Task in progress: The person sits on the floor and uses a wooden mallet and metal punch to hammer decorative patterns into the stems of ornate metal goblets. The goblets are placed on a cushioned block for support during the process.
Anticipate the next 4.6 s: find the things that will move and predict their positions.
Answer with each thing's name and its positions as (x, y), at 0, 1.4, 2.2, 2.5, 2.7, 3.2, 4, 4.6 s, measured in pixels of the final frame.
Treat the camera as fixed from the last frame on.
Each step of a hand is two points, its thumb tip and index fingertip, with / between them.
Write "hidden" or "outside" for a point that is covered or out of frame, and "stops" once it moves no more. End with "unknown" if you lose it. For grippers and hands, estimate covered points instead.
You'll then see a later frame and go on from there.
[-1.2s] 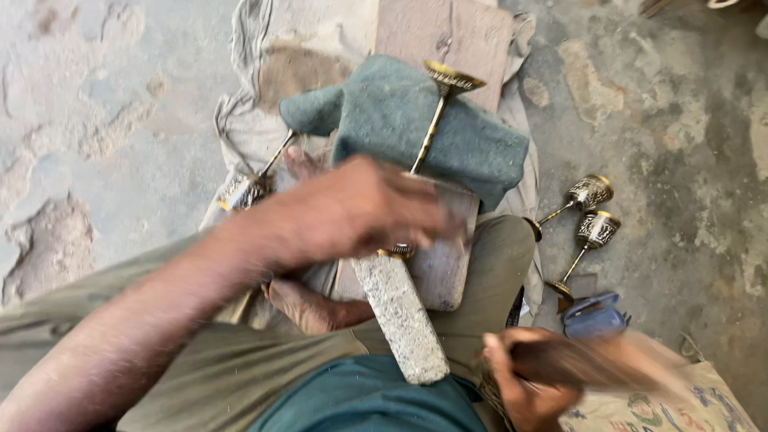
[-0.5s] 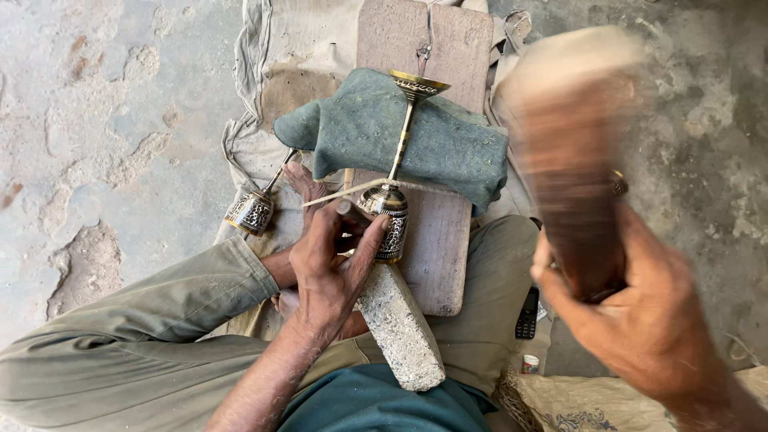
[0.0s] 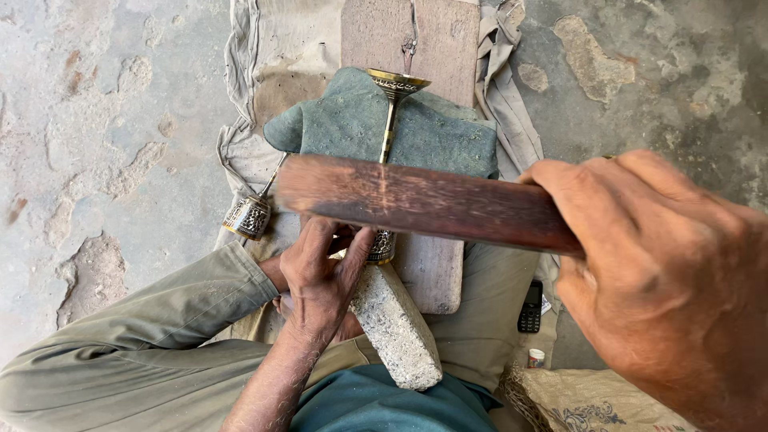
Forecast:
dark wooden mallet stick: (438, 204) (481, 197) (486, 204) (498, 223) (531, 197) (487, 200) (460, 193) (584, 230)
metal punch: hidden (370, 214) (375, 224) (381, 224) (383, 219) (336, 212) (342, 216) (391, 226)
left hand: (371, 229)/(350, 208) (379, 239)/(370, 215) (383, 248)/(379, 216) (385, 249)/(384, 219) (383, 249)/(381, 221) (372, 236)/(348, 225) (367, 233)/(345, 225) (385, 254)/(389, 226)
right hand: (569, 240)/(547, 186) (561, 249)/(556, 212) (567, 268)/(569, 215) (572, 267)/(561, 221) (575, 270)/(570, 220) (581, 250)/(577, 195) (580, 226)/(564, 173) (502, 291)/(515, 266)

